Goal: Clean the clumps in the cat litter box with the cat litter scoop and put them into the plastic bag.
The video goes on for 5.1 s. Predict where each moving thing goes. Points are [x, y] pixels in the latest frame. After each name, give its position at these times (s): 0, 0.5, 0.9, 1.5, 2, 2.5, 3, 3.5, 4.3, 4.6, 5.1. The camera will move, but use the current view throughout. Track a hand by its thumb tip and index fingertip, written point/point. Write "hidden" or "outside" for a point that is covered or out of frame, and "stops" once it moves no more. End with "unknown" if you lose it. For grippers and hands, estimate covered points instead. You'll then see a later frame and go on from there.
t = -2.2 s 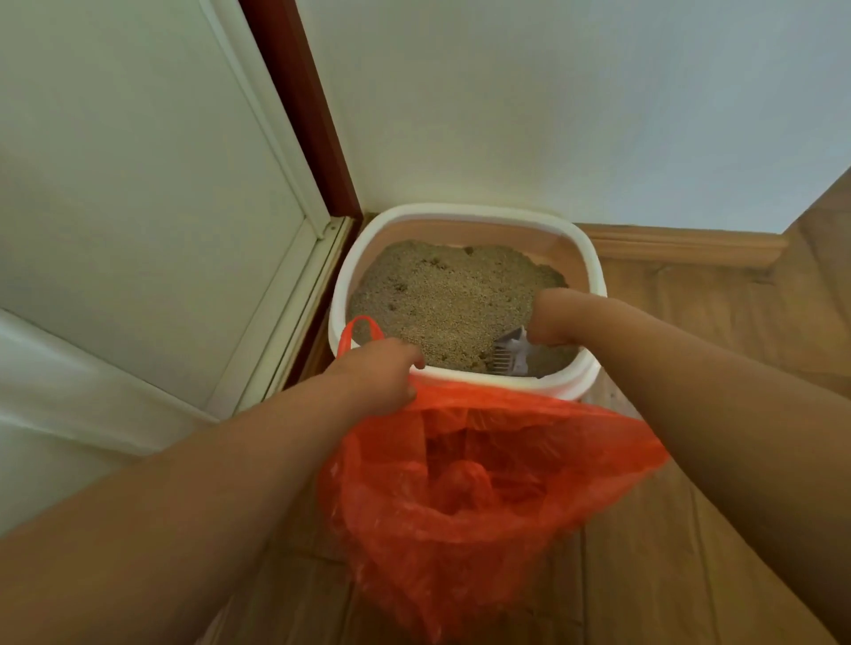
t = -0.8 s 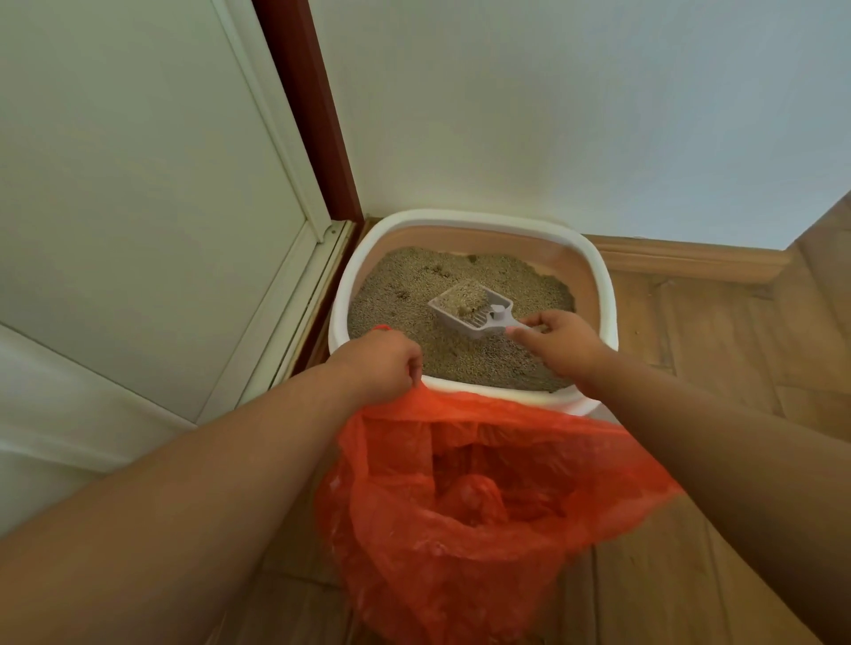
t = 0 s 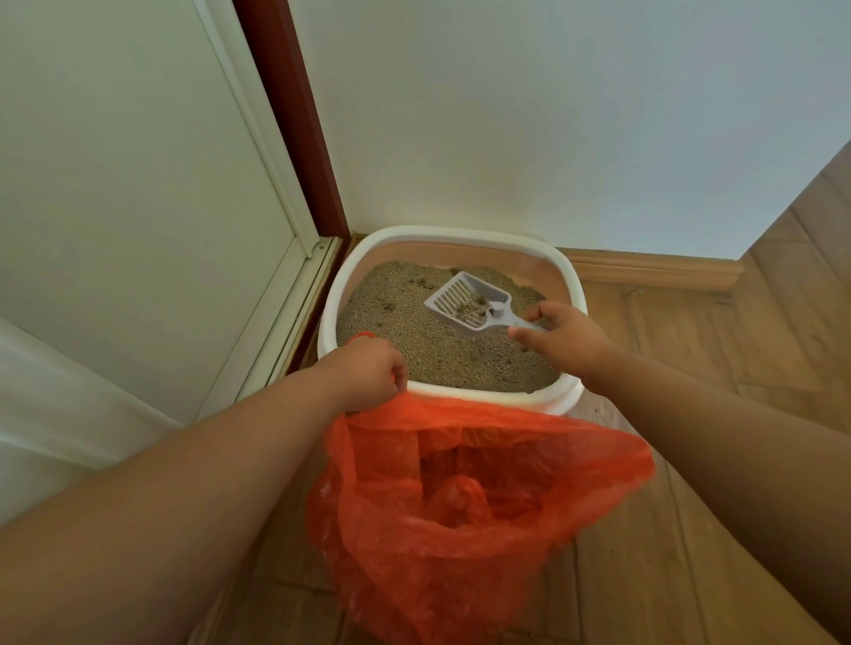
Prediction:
gray slotted litter scoop: [480, 306] [489, 305] [489, 311] [478, 328] [493, 413] [472, 406] [478, 419] [479, 418] [490, 424] [486, 429] [456, 317]
red plastic bag: [459, 503] [459, 505] [458, 504] [461, 501] [454, 493] [452, 490] [453, 491] [452, 489] [453, 497] [453, 493] [448, 485]
left hand: [389, 384]/[402, 395] [402, 410]/[412, 415] [399, 425]/[407, 430] [382, 460]/[426, 379] [378, 447]/[414, 347] [385, 435]/[417, 344] [389, 433]/[418, 340] [387, 429]/[413, 341] [384, 369]/[397, 376] [389, 364]/[402, 367] [368, 370]/[382, 349]
right hand: [506, 330]/[521, 330] [516, 323]/[529, 327] [515, 331]/[528, 332] [524, 326]/[535, 341] [518, 381]/[518, 375] [484, 381]/[492, 364] [482, 383]/[509, 370] [485, 383]/[494, 375] [495, 392]/[488, 387] [499, 395]/[496, 396] [509, 305]/[509, 303]

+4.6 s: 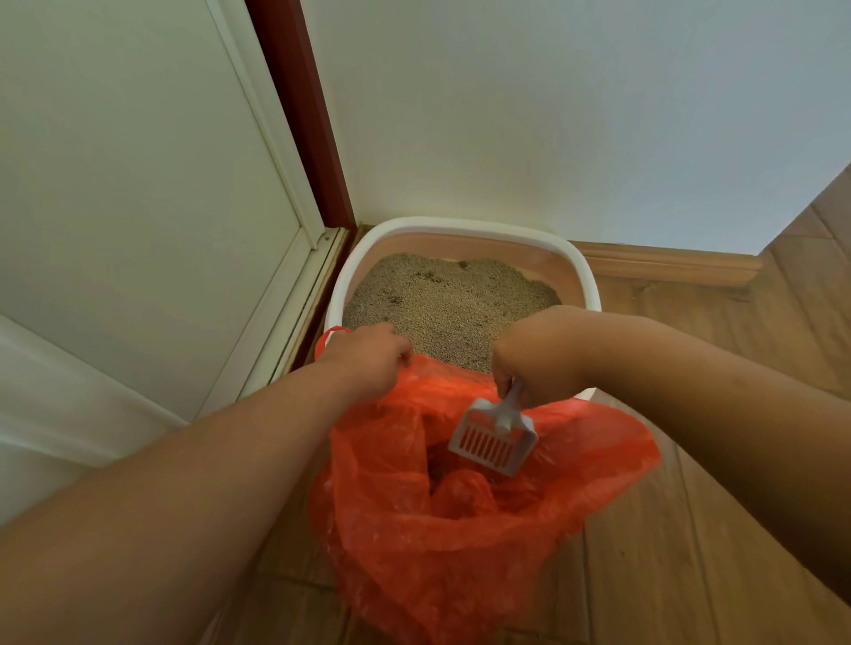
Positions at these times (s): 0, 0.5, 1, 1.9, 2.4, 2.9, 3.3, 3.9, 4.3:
gray slotted litter scoop: [497, 428] [468, 311] [442, 312] [395, 299] [411, 297] [474, 296] [488, 300] [480, 303] [490, 373]
red plastic bag: [461, 492] [457, 483] [446, 466] [429, 452] [437, 450] [453, 463] stops
left hand: [397, 359]/[409, 362] [375, 364]/[390, 344] [396, 363]/[397, 313] [383, 360]/[387, 319] [384, 360]/[387, 319] [401, 355]/[408, 311] [400, 360]/[406, 315] [415, 390]/[398, 313] [402, 393]/[397, 315]
right hand: [512, 393]/[508, 394] [523, 299]/[523, 297] [473, 324]/[474, 329] [414, 299]/[417, 303] [441, 316]/[432, 309] [519, 312]/[507, 307] [535, 321]/[522, 316] [536, 306]/[526, 300] [531, 346]/[507, 341]

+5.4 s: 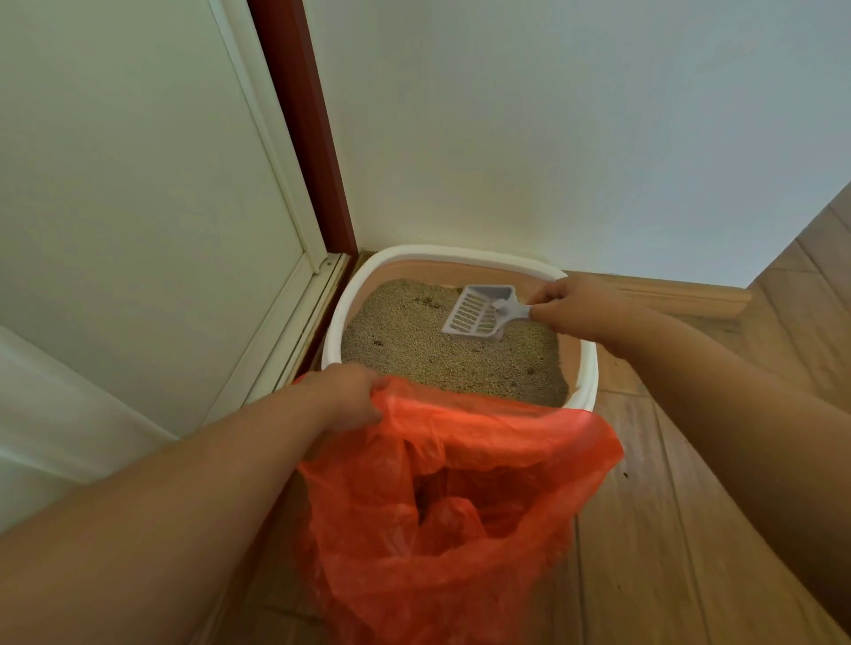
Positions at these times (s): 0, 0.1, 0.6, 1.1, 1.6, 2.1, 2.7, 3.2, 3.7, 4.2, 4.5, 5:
gray slotted litter scoop: [492, 311] [485, 328] [419, 349] [387, 341] [435, 325] [476, 320] [486, 390] [535, 347] [554, 375] [519, 360] [494, 344] [461, 309]
red plastic bag: [448, 508] [450, 509] [442, 499] [422, 489] [444, 490] [450, 496] [448, 495] [450, 495] [450, 496] [446, 483] [446, 484] [443, 472]
left hand: [378, 415]/[392, 387] [378, 413]/[386, 397] [376, 392]/[385, 376] [371, 398]/[380, 378] [377, 396]/[384, 366] [412, 392]/[400, 354] [405, 411]/[396, 340] [401, 403]/[401, 351] [402, 408]/[401, 356] [405, 396]/[396, 342] stops
right hand: [528, 312]/[528, 316] [522, 325]/[521, 333] [452, 351]/[453, 364] [406, 349]/[401, 352] [475, 342]/[465, 337] [525, 332]/[515, 329] [528, 364]/[502, 357] [558, 330]/[573, 332] [544, 356]/[572, 363] [549, 363]/[543, 367] [523, 347]/[516, 354] [498, 320]/[492, 330]

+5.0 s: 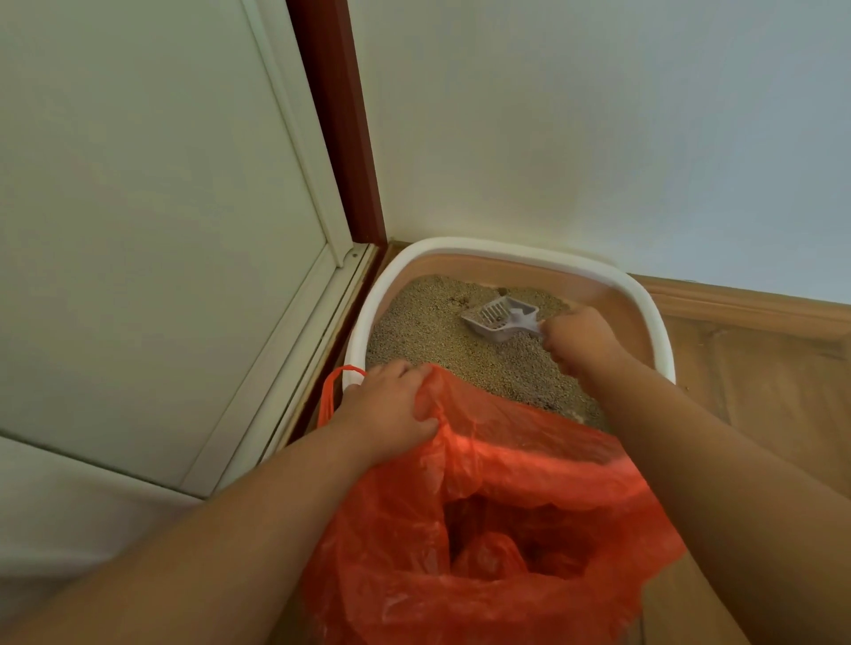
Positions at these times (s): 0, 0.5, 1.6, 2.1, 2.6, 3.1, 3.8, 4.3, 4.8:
gray slotted litter scoop: [508, 318] [482, 316] [466, 294] [550, 322] [561, 329] [569, 436] [549, 491] [521, 502] [531, 513]
red plastic bag: [483, 521] [477, 513] [478, 514] [491, 535] [490, 548] [488, 555] stops
left hand: [440, 416]/[430, 357] [440, 415]/[428, 355] [437, 415]/[423, 350] [449, 421]/[439, 346] [445, 434]/[437, 353] [437, 445]/[430, 352] [455, 448]/[425, 346] [441, 424]/[433, 345] [433, 426]/[431, 354]
right hand: [553, 334]/[544, 345] [506, 312]/[508, 322] [505, 316]/[493, 312] [601, 341]/[587, 338] [629, 351]/[610, 344] [645, 415]/[605, 402] [598, 469]/[553, 452] [578, 493]/[543, 473] [593, 495]/[558, 475]

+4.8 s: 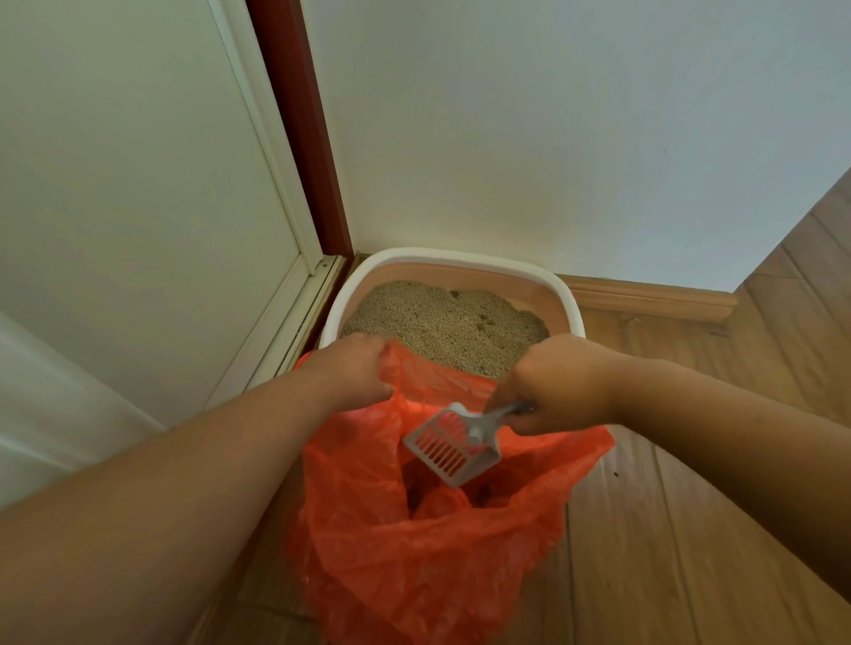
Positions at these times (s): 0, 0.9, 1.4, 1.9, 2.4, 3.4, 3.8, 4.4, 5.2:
gray slotted litter scoop: [463, 438] [464, 389] [464, 371] [461, 338] [471, 318] [477, 331] [481, 418] [472, 446] [481, 329]
left hand: [391, 388]/[388, 334] [393, 395]/[388, 389] [389, 395]/[390, 388] [400, 389]/[389, 386] [390, 384]/[390, 369] [368, 378]/[377, 375] [381, 378]/[377, 365] [373, 374]/[381, 364] [367, 373]/[381, 373]

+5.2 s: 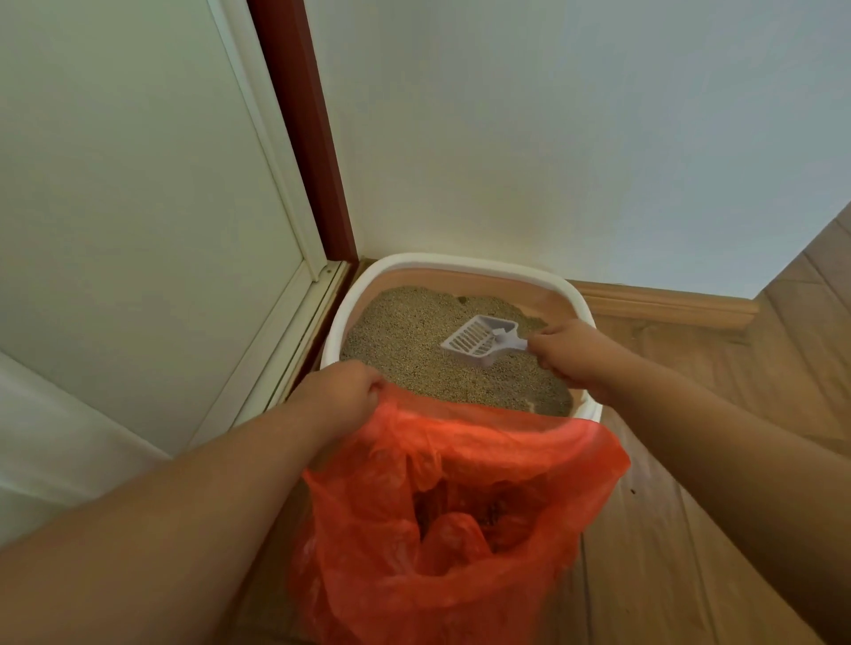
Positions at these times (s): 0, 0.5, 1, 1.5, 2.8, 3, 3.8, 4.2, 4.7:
gray slotted litter scoop: [492, 340] [515, 343] [509, 336] [464, 317] [430, 314] [439, 316] [418, 300] [430, 311] [481, 319]
red plastic bag: [453, 516] [455, 494] [457, 487] [456, 477] [448, 466] [449, 465] [432, 454] [455, 471] [459, 478]
left hand: [372, 386]/[386, 386] [388, 369]/[402, 364] [396, 374]/[408, 369] [394, 375]/[405, 367] [392, 371]/[403, 364] [392, 371]/[403, 363] [391, 368]/[403, 360] [390, 368]/[403, 361] [437, 389]/[413, 353]
right hand: [533, 345]/[528, 359] [546, 343]/[540, 343] [536, 338]/[530, 339] [483, 330]/[478, 323] [450, 336]/[441, 331] [463, 333]/[454, 329] [427, 325]/[420, 321] [465, 337]/[456, 327] [518, 337]/[507, 333]

